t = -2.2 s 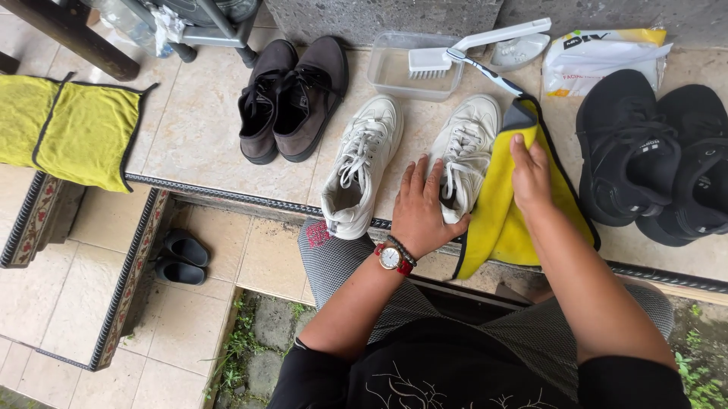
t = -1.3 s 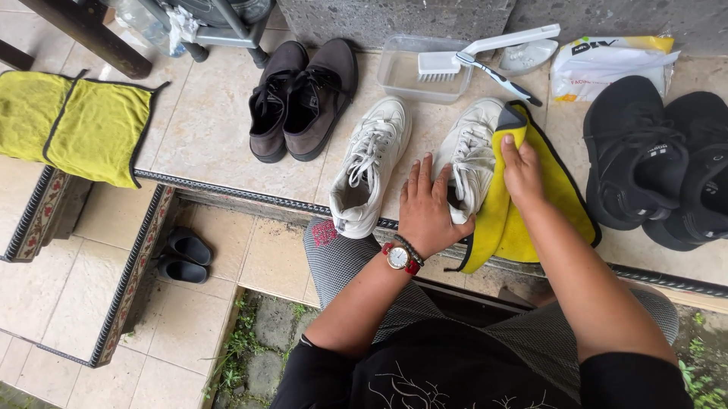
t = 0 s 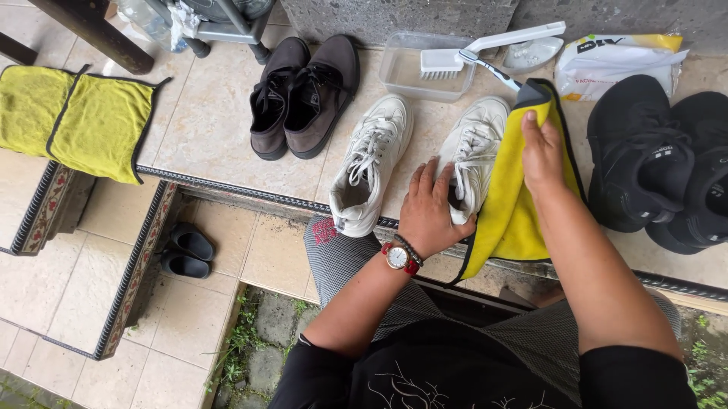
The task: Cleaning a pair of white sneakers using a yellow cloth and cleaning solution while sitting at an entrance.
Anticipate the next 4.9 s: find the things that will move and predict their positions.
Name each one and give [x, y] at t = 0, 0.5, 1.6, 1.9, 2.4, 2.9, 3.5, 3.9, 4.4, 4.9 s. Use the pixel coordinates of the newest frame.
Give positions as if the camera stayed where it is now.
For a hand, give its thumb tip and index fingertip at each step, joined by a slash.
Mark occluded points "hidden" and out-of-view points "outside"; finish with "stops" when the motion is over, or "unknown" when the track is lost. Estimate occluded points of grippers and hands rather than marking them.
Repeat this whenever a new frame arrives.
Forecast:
yellow and grey cloth: [521, 191] [524, 206] [517, 224] [526, 215] [515, 217] [552, 239] [519, 198] [509, 201] [502, 195] [514, 201]
white sneaker: [474, 155] [476, 154] [479, 155] [484, 164] [481, 163] [489, 161] [506, 166] [504, 165] [502, 163] [491, 170]
left hand: [472, 220]/[449, 164] [472, 220]/[449, 166] [471, 217]/[450, 167] [474, 221]/[455, 174] [468, 204]/[443, 206] [473, 209]/[456, 214] [518, 236]/[510, 235] [513, 231]/[501, 232] [498, 220]/[500, 230] [495, 229]/[489, 237]
right hand: [535, 108]/[514, 122] [534, 140]/[517, 147] [547, 203]/[528, 193] [533, 184]/[522, 174] [533, 211]/[516, 205] [613, 246]/[600, 207] [497, 168]/[490, 174] [474, 180]/[467, 170] [446, 185]/[444, 176] [491, 174]/[488, 173]

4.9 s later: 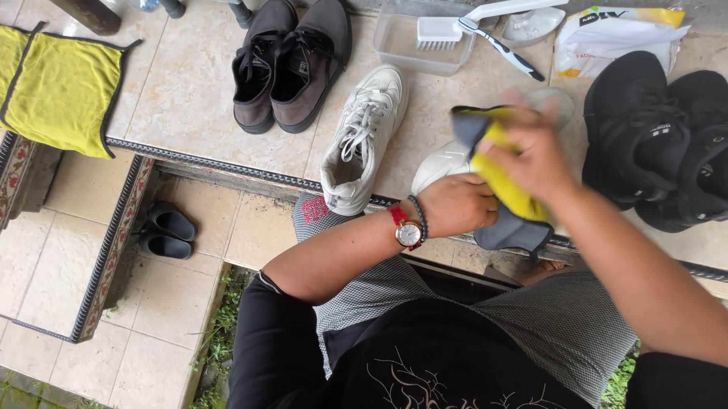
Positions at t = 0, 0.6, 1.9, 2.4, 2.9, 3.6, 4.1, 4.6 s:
yellow and grey cloth: [506, 180] [625, 140] [539, 127] [562, 125] [552, 123] [559, 145] [559, 154] [513, 134]
white sneaker: [483, 148] [497, 156] [498, 165] [502, 161] [502, 161] [504, 161] [506, 168] [495, 177]
left hand: [485, 209]/[479, 217] [478, 252]/[482, 229] [473, 205]/[488, 181] [473, 208]/[492, 184] [474, 204]/[490, 181] [473, 199]/[489, 178] [502, 218]/[483, 164] [508, 235]/[465, 143]
right hand: [484, 152]/[482, 150] outside/[716, 60] [535, 114]/[550, 106] [561, 102]/[579, 94] [567, 107]/[571, 99] [563, 135]/[582, 119] [573, 152]/[593, 128] [525, 148]/[538, 114]

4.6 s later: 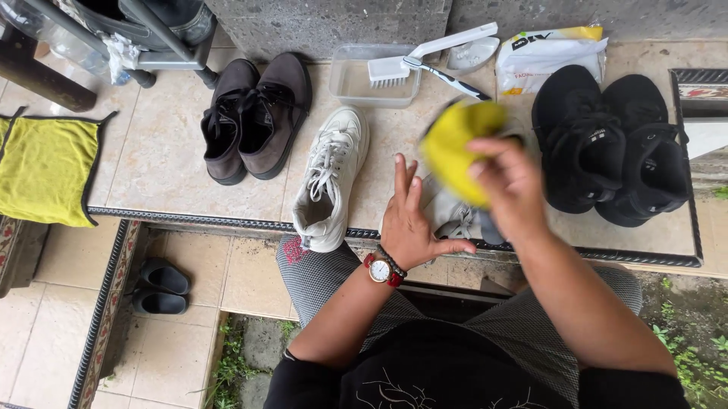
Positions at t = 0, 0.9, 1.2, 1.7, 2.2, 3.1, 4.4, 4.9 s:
yellow and grey cloth: [463, 157] [396, 243] [394, 237] [391, 205] [383, 244] [379, 224] [413, 191] [384, 209]
white sneaker: [453, 199] [457, 182] [451, 182] [454, 166] [441, 176] [441, 175] [456, 167] [445, 175]
left hand: [476, 251]/[418, 172] [389, 261]/[384, 215] [403, 239]/[375, 217] [403, 231]/[382, 207] [386, 246]/[363, 234] [400, 248]/[375, 225] [415, 199]/[415, 171] [383, 213]/[375, 189]
right hand: [476, 168]/[482, 136] [489, 126]/[491, 123] [484, 122]/[488, 120] [492, 108]/[494, 110] [482, 111]/[486, 111] [480, 116]/[486, 117] stops

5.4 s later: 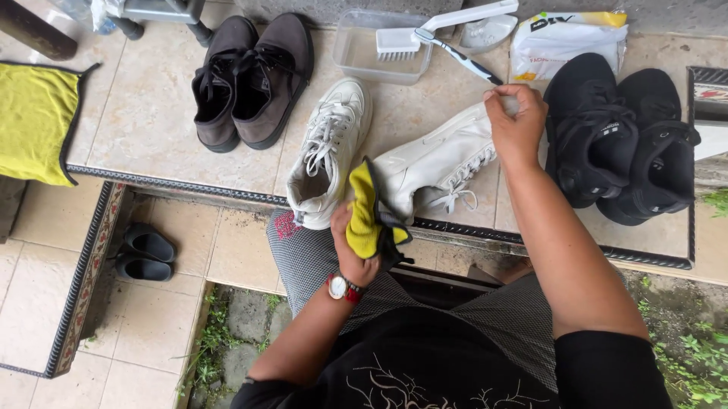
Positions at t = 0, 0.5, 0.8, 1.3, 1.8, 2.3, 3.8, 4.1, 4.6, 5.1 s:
yellow and grey cloth: [371, 216] [402, 208] [452, 156] [472, 181] [491, 188] [500, 151] [475, 172] [473, 176] [444, 112] [416, 119]
white sneaker: [439, 157] [449, 155] [455, 162] [464, 135] [457, 141] [434, 161] [413, 170] stops
white sneaker: [328, 152] [328, 152] [328, 152] [328, 152] [328, 152] [328, 152] [328, 152] [330, 145] [360, 145] [349, 146]
left hand: [380, 233]/[354, 206] [429, 230]/[401, 201] [458, 175]/[465, 129] [448, 191]/[442, 126] [459, 185]/[454, 133] [433, 163]/[427, 138] [376, 139]/[344, 127] [352, 174]/[318, 136] [379, 164]/[389, 150] [378, 160]/[381, 155]
right hand: [488, 95]/[495, 93] [478, 94]/[486, 93] [487, 95]/[490, 88] [523, 141]/[522, 136] [522, 171]/[527, 160] [529, 127]/[540, 99] [464, 166]/[477, 150] [465, 165]/[475, 155] [448, 112]/[449, 83] [412, 140]/[414, 122]

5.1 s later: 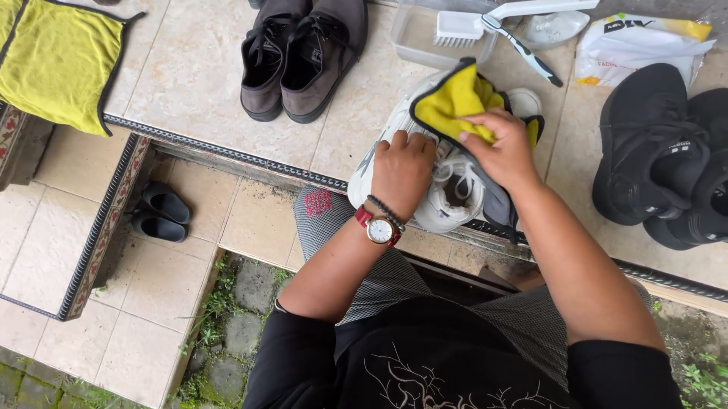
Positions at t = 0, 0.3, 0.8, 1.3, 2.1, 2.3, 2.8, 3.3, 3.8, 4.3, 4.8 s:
yellow and grey cloth: [469, 116] [528, 128] [530, 174] [525, 189] [520, 206] [506, 227] [527, 225] [506, 203] [532, 204] [511, 200] [576, 173]
white sneaker: [461, 176] [461, 176] [461, 176] [493, 153] [493, 140] [495, 141] [492, 153] [493, 152] [510, 161] [501, 154] [519, 137]
white sneaker: [400, 136] [417, 133] [416, 134] [413, 142] [413, 142] [413, 142] [413, 142] [416, 141] [428, 145] [432, 142] [438, 134]
left hand: [423, 153]/[426, 149] [417, 146]/[420, 142] [400, 155]/[411, 120] [475, 227]/[464, 206] [502, 216]/[493, 198] [504, 212]/[495, 198] [436, 170]/[434, 151] [384, 168]/[387, 140] [400, 172]/[405, 143] [407, 167]/[406, 141] [515, 199]/[521, 172]
right hand: [461, 137]/[466, 118] [512, 140]/[528, 117] [532, 167]/[545, 154] [537, 173]/[546, 155] [512, 208]/[519, 195] [518, 211]/[524, 200] [537, 225]/[550, 207] [490, 185]/[526, 158] [529, 195]/[556, 161] [513, 183]/[542, 164] [609, 176]/[622, 146]

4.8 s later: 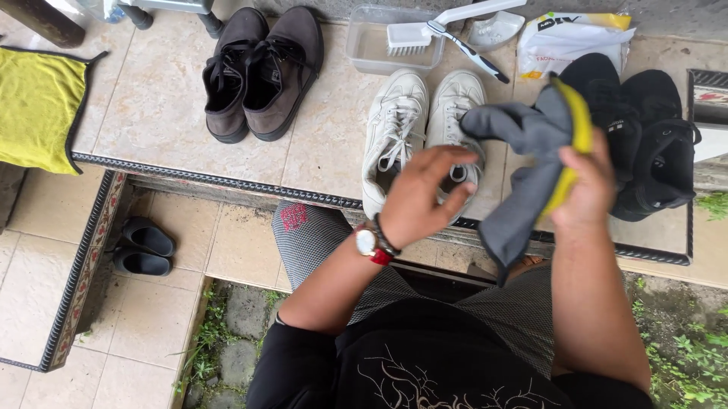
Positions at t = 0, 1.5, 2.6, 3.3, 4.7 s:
yellow and grey cloth: [535, 159] [543, 177] [519, 147] [519, 147] [468, 166]
white sneaker: [457, 134] [457, 134] [457, 148] [453, 153] [453, 153]
left hand: [471, 186]/[474, 160] [440, 186]/[424, 111] [430, 165]/[396, 126] [422, 159]/[398, 124] [449, 190]/[425, 123]
right hand: [558, 156]/[567, 128] [637, 178]/[680, 139] [476, 130]/[483, 98] [484, 130]/[491, 112] [512, 160]/[495, 149]

